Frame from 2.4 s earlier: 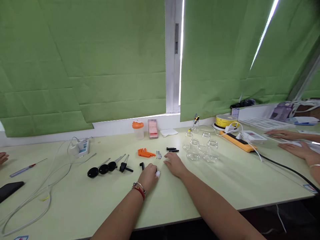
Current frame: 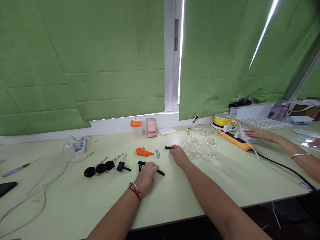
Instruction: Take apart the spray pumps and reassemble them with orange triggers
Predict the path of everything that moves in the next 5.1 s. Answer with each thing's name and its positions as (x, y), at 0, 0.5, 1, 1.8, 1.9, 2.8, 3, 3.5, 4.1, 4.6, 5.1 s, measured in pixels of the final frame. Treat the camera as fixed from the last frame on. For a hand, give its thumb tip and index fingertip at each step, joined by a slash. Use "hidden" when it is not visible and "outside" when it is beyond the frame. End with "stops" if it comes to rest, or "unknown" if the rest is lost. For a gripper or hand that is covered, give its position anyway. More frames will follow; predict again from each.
black pump tube: (160, 172) (156, 174) (154, 171) (153, 172) (153, 171) (155, 169) stops
left hand: (149, 175)/(160, 172) (152, 170)/(156, 169) (154, 172)/(156, 171) (156, 170)/(157, 170) (157, 171)/(158, 171) stops
right hand: (173, 153)/(169, 153) (170, 156)/(166, 158) (165, 162)/(160, 163) (168, 161)/(165, 160) (169, 161)/(166, 160) (169, 159)/(166, 157) (171, 159)/(169, 156) (170, 162)/(168, 162) (168, 163)/(167, 162) (167, 164)/(165, 163) (168, 164)/(165, 165)

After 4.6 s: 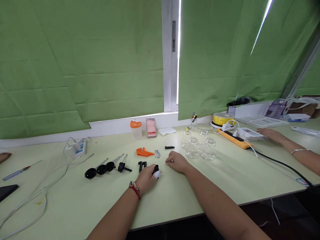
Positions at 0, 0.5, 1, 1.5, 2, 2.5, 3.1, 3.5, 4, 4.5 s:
small metal spring: (171, 161) (171, 161) (165, 160) (159, 163) (159, 163) (158, 164) (158, 164) (162, 158) (160, 160) (159, 161)
right hand: (167, 163)/(165, 163) (168, 163)/(165, 165) (163, 162)/(161, 163) (158, 164)/(157, 166) (159, 165)/(156, 166) (159, 165)/(157, 166) (159, 165)/(157, 166) (162, 159)/(159, 160) (171, 163)/(170, 163) (161, 158)/(159, 158)

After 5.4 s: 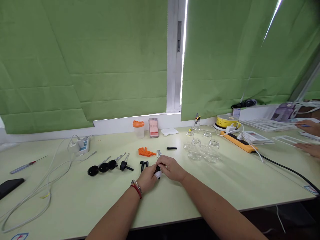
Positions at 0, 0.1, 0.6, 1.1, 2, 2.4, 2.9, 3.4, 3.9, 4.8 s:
black pump tube: (158, 169) (158, 169) (158, 169) (160, 170) hidden hidden hidden hidden (147, 165) (147, 165)
black pump tube: (172, 148) (172, 148) (172, 148) (172, 148) (170, 148) (169, 148) (170, 154) (167, 161) (163, 171) (165, 180)
left hand: (161, 172)/(161, 173) (161, 172)/(162, 173) (161, 173)/(161, 173) (161, 175)/(165, 162) (158, 171)/(155, 160) (154, 168)/(153, 161) (152, 167)/(152, 164) (152, 167)/(151, 162) (159, 174)/(164, 172) (166, 187)/(172, 173)
right hand: (161, 165)/(157, 166) (162, 166)/(158, 168) (162, 170)/(159, 168) (162, 165)/(160, 164) (174, 153)/(171, 146) (172, 153)/(169, 147) (174, 160)/(169, 153) (172, 163)/(165, 161) (166, 167)/(162, 168) (173, 155)/(168, 154)

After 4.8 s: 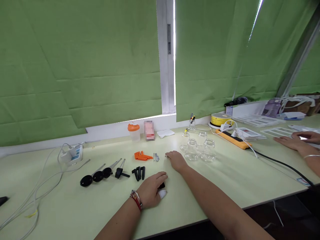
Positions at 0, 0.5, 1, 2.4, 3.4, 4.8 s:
black pump tube: (162, 186) (161, 184) (160, 186) (159, 180) (155, 176) (154, 175)
left hand: (164, 192)/(169, 177) (160, 186)/(168, 182) (158, 191)/(167, 184) (160, 182)/(163, 179) (160, 174)/(156, 173) (163, 178)/(164, 178)
right hand: (170, 158)/(165, 157) (168, 160)/(161, 156) (170, 162)/(165, 158) (173, 160)/(169, 156) (169, 163)/(168, 163) (156, 171)/(155, 173)

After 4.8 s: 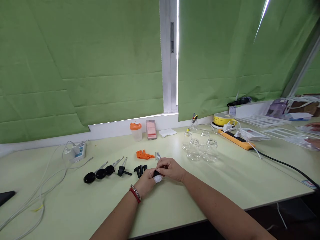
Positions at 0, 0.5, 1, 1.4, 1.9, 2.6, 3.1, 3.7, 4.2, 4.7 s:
small metal spring: hidden hidden hidden (165, 164) (163, 164) (159, 165) hidden hidden hidden hidden
left hand: (165, 177)/(165, 177) (165, 176)/(166, 176) (165, 176)/(165, 177) (165, 176)/(165, 176) (164, 177)/(164, 176) (163, 176)/(165, 175) (164, 177)/(166, 176) (164, 177)/(165, 170) stops
right hand: (158, 170)/(157, 171) (157, 171)/(156, 172) (158, 171)/(155, 171) (170, 154)/(167, 153) (166, 164)/(162, 164) (160, 163)/(158, 157) (158, 170)/(155, 166) (160, 173)/(152, 171) (160, 169)/(154, 169) (161, 164)/(158, 161)

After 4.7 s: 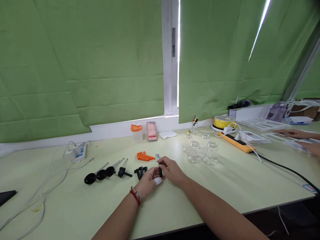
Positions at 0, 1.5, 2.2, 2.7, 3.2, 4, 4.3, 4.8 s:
black pump tube: (161, 171) (149, 172) hidden hidden hidden hidden hidden hidden
bunch of black pump tubes: (139, 172) (145, 174) (143, 179) (162, 173) (171, 159) (171, 157) (176, 155) (176, 155)
left hand: (165, 179)/(165, 171) (143, 164)/(142, 158) (141, 164)/(142, 160) (142, 163)/(144, 163) (144, 165)/(144, 163) (145, 166)/(145, 165) (155, 175)/(152, 158) (170, 198)/(173, 175)
right hand: (162, 165)/(159, 163) (152, 167)/(149, 168) (139, 188)/(137, 172) (160, 183)/(157, 168) (167, 162)/(167, 153) (167, 161)/(168, 150) (165, 169)/(163, 154) (158, 209)/(149, 197)

